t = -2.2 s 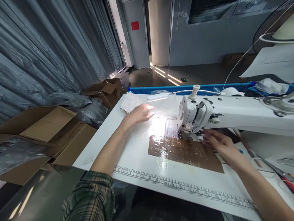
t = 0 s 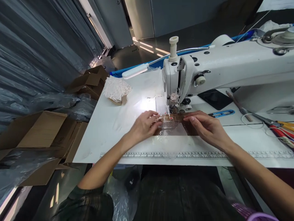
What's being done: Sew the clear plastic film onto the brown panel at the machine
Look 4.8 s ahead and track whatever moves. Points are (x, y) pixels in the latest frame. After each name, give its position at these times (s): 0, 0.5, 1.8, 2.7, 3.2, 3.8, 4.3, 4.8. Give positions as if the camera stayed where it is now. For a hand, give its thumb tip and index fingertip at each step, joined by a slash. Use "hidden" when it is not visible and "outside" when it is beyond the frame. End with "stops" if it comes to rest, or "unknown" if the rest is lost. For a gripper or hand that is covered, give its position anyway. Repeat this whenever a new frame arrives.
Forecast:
clear plastic film piece: (171, 138) (168, 136) (161, 124) (166, 127) (167, 127) stops
left hand: (161, 124)/(161, 118) (172, 124)/(166, 123) (164, 95)/(163, 97) (167, 120)/(166, 115) (168, 125)/(170, 124) (169, 125)/(170, 126) (168, 125)/(168, 127) (168, 126)/(168, 128)
right hand: (191, 121)/(184, 122) (176, 124)/(181, 116) (174, 116)/(174, 121) (175, 123)/(175, 123) (180, 118)/(174, 117) (176, 122)/(169, 118) (178, 123)/(170, 121) (184, 120)/(175, 118)

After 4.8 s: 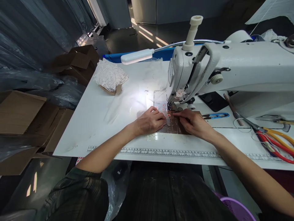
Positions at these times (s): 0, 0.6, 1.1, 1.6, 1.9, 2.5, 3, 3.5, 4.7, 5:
left hand: (164, 123)/(164, 125) (163, 116)/(160, 117) (164, 118)/(165, 115) (165, 120)/(165, 113) (166, 116)/(168, 109) (165, 116)/(166, 109) (165, 117)/(167, 109) (166, 117)/(167, 109) (163, 115)/(163, 115) (164, 122)/(166, 122)
right hand: (181, 119)/(172, 116) (175, 128)/(167, 123) (175, 127)/(168, 123) (175, 126)/(167, 121) (175, 124)/(167, 117) (176, 123)/(167, 117) (175, 123)/(167, 117) (174, 124)/(167, 117) (175, 123)/(168, 117) (176, 124)/(168, 116)

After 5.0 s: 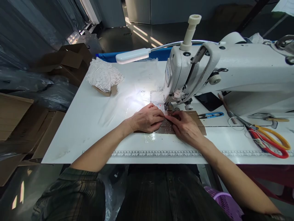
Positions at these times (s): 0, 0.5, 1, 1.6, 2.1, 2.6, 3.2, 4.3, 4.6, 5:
left hand: (161, 123)/(164, 123) (163, 123)/(165, 122) (161, 127)/(165, 124) (162, 130)/(164, 125) (162, 129)/(164, 125) (161, 129)/(165, 126) (161, 121)/(164, 116) (162, 123)/(161, 124) (163, 124)/(163, 124) (163, 123)/(164, 124)
right hand: (174, 124)/(166, 117) (174, 123)/(166, 117) (174, 126)/(165, 120) (175, 126)/(167, 125) (174, 121)/(166, 115) (177, 116)/(169, 111) (173, 123)/(165, 118) (171, 119)/(164, 112) (174, 121)/(165, 114) (174, 121)/(165, 116)

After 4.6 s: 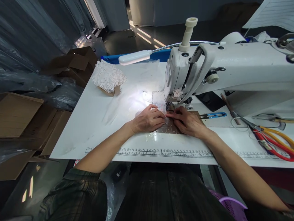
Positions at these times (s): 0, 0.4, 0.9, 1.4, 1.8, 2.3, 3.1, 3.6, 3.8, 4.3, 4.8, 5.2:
left hand: (164, 123)/(164, 123) (164, 122)/(165, 124) (165, 123)/(165, 124) (165, 124)/(164, 125) (163, 121)/(164, 120) (164, 118)/(165, 115) (164, 116)/(166, 109) (164, 116)/(166, 109) (165, 116)/(166, 109) (165, 117)/(166, 110) (164, 115)/(164, 112) (161, 123)/(164, 123)
right hand: (175, 120)/(166, 114) (175, 121)/(167, 116) (178, 121)/(168, 116) (178, 125)/(167, 121) (176, 127)/(166, 123) (176, 127)/(167, 123) (174, 123)/(166, 118) stops

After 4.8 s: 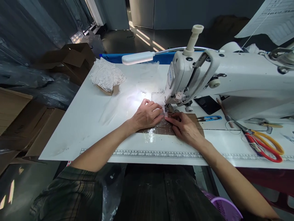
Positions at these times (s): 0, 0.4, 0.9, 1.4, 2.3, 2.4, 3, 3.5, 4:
clear plastic film piece: (162, 121) (164, 123) (163, 124) (163, 124) (163, 122) (163, 122) (162, 118) (157, 110) (156, 105)
left hand: (163, 116)/(163, 113) (161, 124)/(163, 124) (160, 127)/(164, 126) (162, 128)/(162, 125) (162, 126)/(163, 122) (162, 126)/(164, 121) (163, 122)/(165, 116) (163, 122)/(166, 112) (163, 121)/(166, 109)
right hand: (173, 126)/(165, 119) (174, 126)/(166, 119) (174, 126)/(165, 119) (173, 125)/(165, 119) (172, 122)/(165, 116) (173, 121)/(165, 116) (172, 120)/(167, 115) (178, 109)/(175, 114) (176, 114)/(179, 116)

